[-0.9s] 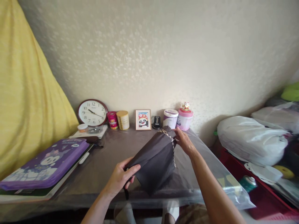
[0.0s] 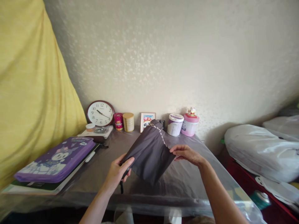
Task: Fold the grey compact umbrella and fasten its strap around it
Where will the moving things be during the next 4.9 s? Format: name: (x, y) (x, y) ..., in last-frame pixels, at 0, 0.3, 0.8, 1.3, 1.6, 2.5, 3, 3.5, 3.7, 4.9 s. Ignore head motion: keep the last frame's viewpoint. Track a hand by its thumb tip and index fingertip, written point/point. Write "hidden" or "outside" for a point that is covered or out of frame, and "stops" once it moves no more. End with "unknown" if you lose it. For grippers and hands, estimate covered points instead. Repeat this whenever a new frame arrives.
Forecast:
grey compact umbrella: (147, 151) (148, 152) (156, 160) (156, 160) (153, 161) (152, 154) (148, 149) (146, 149) (147, 150) (150, 151)
left hand: (134, 158)/(134, 156) (137, 159)/(137, 157) (143, 164)/(147, 162) (149, 170)/(146, 162) (144, 165)/(137, 152) (132, 157)/(137, 156) (127, 156)/(131, 163) (127, 155)/(132, 154) (127, 155)/(132, 153) (135, 156)/(140, 155)
right hand: (174, 153)/(172, 152) (176, 147)/(172, 142) (170, 136)/(168, 135) (167, 138)/(165, 138) (160, 149)/(158, 150) unknown

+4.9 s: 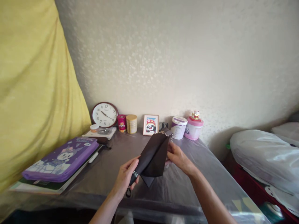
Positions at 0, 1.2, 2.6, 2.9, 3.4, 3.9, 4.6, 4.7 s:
grey compact umbrella: (153, 155) (155, 170) (152, 156) (151, 154) (149, 155) (153, 160) (154, 164) (152, 164)
left hand: (139, 160)/(143, 158) (145, 165)/(149, 175) (133, 159)/(138, 155) (131, 159)/(136, 154) (130, 157)/(134, 152) (139, 161)/(144, 159) (144, 166)/(142, 176) (142, 164)/(139, 174)
right hand: (162, 153)/(160, 148) (159, 153)/(156, 155) (168, 162)/(168, 160) (168, 162)/(170, 158) (176, 155)/(174, 153) (173, 141)/(171, 138) (163, 154)/(160, 142) (162, 164)/(155, 149)

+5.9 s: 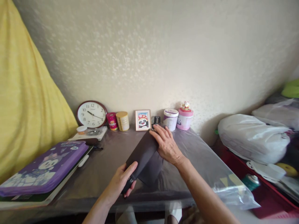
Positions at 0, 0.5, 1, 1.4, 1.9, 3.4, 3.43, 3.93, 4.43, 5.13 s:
grey compact umbrella: (146, 156) (146, 152) (144, 151) (142, 151) (142, 152) (145, 148) (145, 148) (151, 145) (147, 149) (150, 152)
left hand: (137, 162)/(135, 173) (132, 160)/(128, 179) (130, 159)/(126, 179) (129, 158)/(126, 172) (133, 160)/(131, 170) (139, 164)/(135, 153) (139, 165)/(135, 152) (142, 165)/(137, 154) (143, 171)/(140, 161) (147, 174)/(147, 177)
right hand: (159, 143)/(152, 131) (165, 145)/(161, 146) (162, 152)/(160, 152) (161, 147)/(161, 151) (154, 140)/(158, 143) (151, 140)/(151, 142) (152, 140)/(152, 141) (159, 137)/(158, 139) (156, 141)/(155, 141) (157, 138)/(155, 142)

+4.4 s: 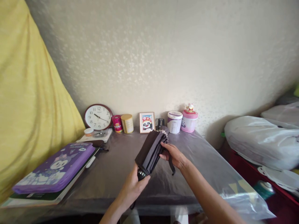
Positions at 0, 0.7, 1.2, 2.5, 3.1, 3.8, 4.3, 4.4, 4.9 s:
grey compact umbrella: (151, 152) (155, 155) (154, 159) (149, 170) (149, 172) (142, 171) (140, 168) (141, 167) (145, 169)
left hand: (149, 174)/(145, 163) (152, 177)/(152, 180) (146, 180)/(144, 163) (150, 170)/(154, 165) (155, 173)/(155, 166) (144, 165)/(148, 176) (144, 163)/(145, 167) (144, 163)/(146, 164) (150, 166)/(150, 159)
right hand: (160, 143)/(160, 144) (161, 140)/(160, 145) (159, 143)/(157, 146) (155, 147)/(155, 152) (152, 146)/(152, 152) (158, 158)/(156, 153) (160, 155)/(162, 155) (161, 154)/(163, 155) (155, 159)/(152, 153)

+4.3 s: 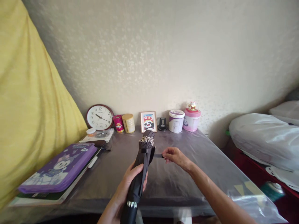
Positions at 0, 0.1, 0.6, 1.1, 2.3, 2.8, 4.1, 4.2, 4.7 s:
grey compact umbrella: (141, 169) (142, 168) (146, 170) (146, 171) (155, 173) (164, 164) (151, 151) (152, 151) (154, 152)
left hand: (144, 164)/(146, 168) (145, 164)/(146, 164) (151, 167)/(150, 159) (153, 169)/(153, 158) (160, 173)/(153, 159) (166, 184)/(158, 165) (153, 167)/(149, 159) (153, 168)/(149, 158) (154, 174)/(149, 161)
right hand: (161, 155)/(163, 155) (162, 154)/(164, 155) (155, 160)/(152, 154) (156, 156)/(152, 159) (158, 143)/(157, 146) (175, 134)/(169, 141) (167, 137)/(165, 143) (162, 140)/(164, 144) (163, 140)/(166, 144)

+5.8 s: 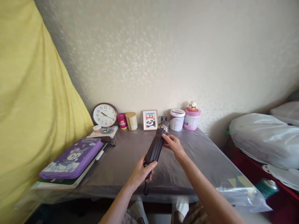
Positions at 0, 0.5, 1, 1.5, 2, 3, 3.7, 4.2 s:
grey compact umbrella: (155, 148) (155, 146) (154, 147) (150, 144) (153, 148) (154, 152) (157, 136) (159, 126)
left hand: (156, 161)/(155, 157) (157, 164)/(152, 154) (154, 165)/(151, 160) (153, 162)/(149, 168) (146, 163)/(142, 148) (143, 154)/(143, 148) (146, 136)/(143, 135) (151, 124)/(145, 124)
right hand: (163, 134)/(165, 140) (162, 137)/(164, 141) (161, 137)/(163, 142) (169, 137)/(171, 139) (175, 138)/(175, 138) (183, 137)/(183, 138) stops

